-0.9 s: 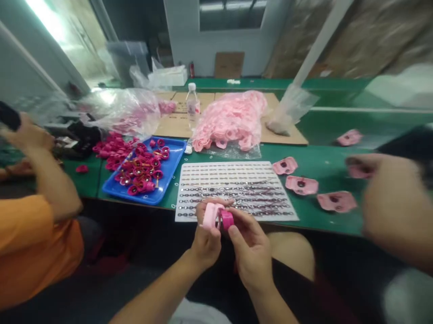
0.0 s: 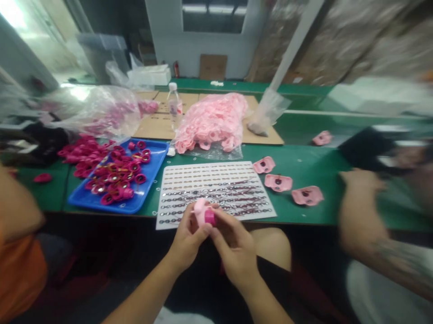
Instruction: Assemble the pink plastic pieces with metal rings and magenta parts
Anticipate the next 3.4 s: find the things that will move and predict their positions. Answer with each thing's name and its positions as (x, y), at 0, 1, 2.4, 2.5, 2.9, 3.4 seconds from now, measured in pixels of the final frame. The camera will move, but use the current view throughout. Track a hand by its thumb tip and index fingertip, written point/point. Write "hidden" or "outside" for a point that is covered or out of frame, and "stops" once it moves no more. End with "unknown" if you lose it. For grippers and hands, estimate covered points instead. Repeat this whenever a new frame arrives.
pink plastic shell: (200, 212) hidden (285, 164) stops
small metal ring: hidden hidden (208, 221) (213, 228) (232, 230) (224, 237)
left hand: (210, 224)/(207, 202) (188, 203)/(185, 193) (207, 208)/(217, 211) (212, 216)/(221, 219) (233, 236)/(237, 241) (220, 237)/(223, 237)

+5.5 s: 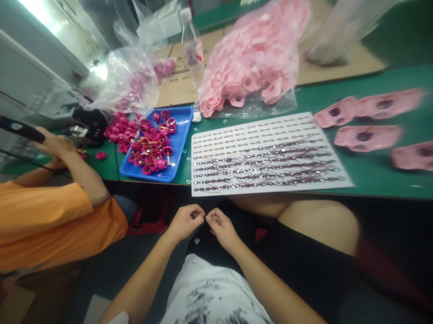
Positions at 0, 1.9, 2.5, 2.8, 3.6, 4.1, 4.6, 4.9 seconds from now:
pink plastic shell: hidden (222, 119) (254, 194) (264, 196) (251, 201) (219, 199) (139, 186) (139, 194)
small metal ring: (205, 217) hidden (255, 185) hidden hidden hidden hidden hidden
left hand: (202, 216)/(206, 217) (209, 130)/(214, 127) (229, 202)/(241, 203) (236, 206)/(246, 209) (229, 218)/(237, 216) (208, 212)/(216, 214) (147, 193)/(143, 179) (139, 201)/(136, 186)

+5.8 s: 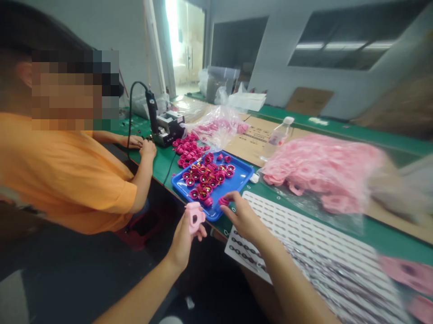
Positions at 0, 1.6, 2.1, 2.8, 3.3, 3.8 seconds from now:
pink plastic shell: (195, 217) (249, 261) (296, 260) outside outside outside
magenta round part: (223, 202) (280, 287) (375, 292) hidden hidden hidden
left hand: (189, 216)/(201, 206) (268, 268)/(278, 258) (361, 307)/(361, 292) (286, 293)/(290, 282) (267, 281)/(271, 270) (323, 291)/(328, 286)
right hand: (228, 206)/(225, 200) (291, 307)/(281, 275) outside/(408, 295) outside (335, 255)/(325, 254) (357, 311)/(338, 300)

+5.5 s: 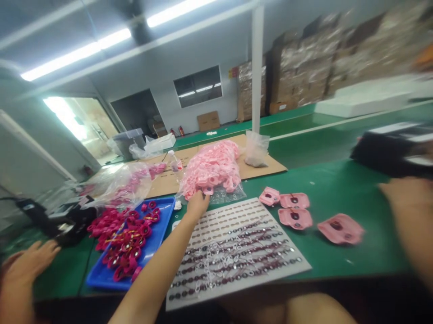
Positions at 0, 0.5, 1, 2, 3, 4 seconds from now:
pink plastic shell: hidden hidden (202, 243) (159, 307) (121, 307) (154, 305)
magenta round part: hidden hidden hidden hidden (119, 303) (145, 323)

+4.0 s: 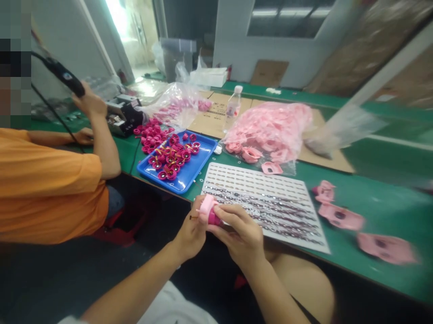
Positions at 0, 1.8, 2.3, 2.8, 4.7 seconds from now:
pink plastic shell: (207, 209) (336, 195) stops
pink plastic shell: (272, 167) (272, 167) (272, 167) (272, 167) (249, 214)
small metal ring: hidden hidden (258, 205) (265, 229) (274, 219)
left hand: (204, 214)/(215, 201) (217, 209)/(217, 199) (235, 212)/(237, 204) (264, 229)/(265, 230) unknown
right hand: (213, 226)/(214, 212) (272, 194)/(269, 195) (268, 206)/(260, 208) (277, 234)/(275, 236) (295, 221)/(286, 218)

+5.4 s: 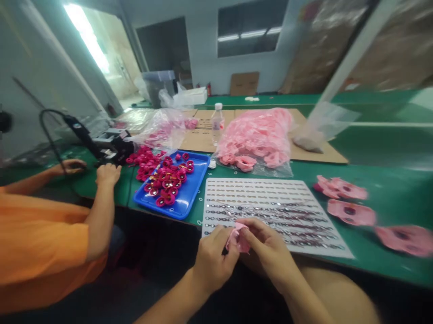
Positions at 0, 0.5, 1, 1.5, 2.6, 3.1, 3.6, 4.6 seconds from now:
pink plastic shell: (239, 238) (154, 230) (147, 235) (159, 221) (225, 231) (319, 211) (333, 203) (355, 191)
magenta round part: hidden hidden (167, 199) (183, 211) (234, 237) (322, 207) hidden hidden
left hand: (235, 242)/(244, 236) (159, 232)/(160, 219) (132, 237)/(151, 223) (142, 226)/(164, 209) (243, 243)/(235, 219) (272, 232)/(274, 220) (236, 229)/(235, 216) (230, 227)/(230, 216)
right hand: (247, 224)/(240, 221) (175, 213)/(173, 204) (168, 200)/(166, 190) (183, 215)/(186, 203) (255, 234)/(243, 233) (329, 215)/(327, 198) unknown

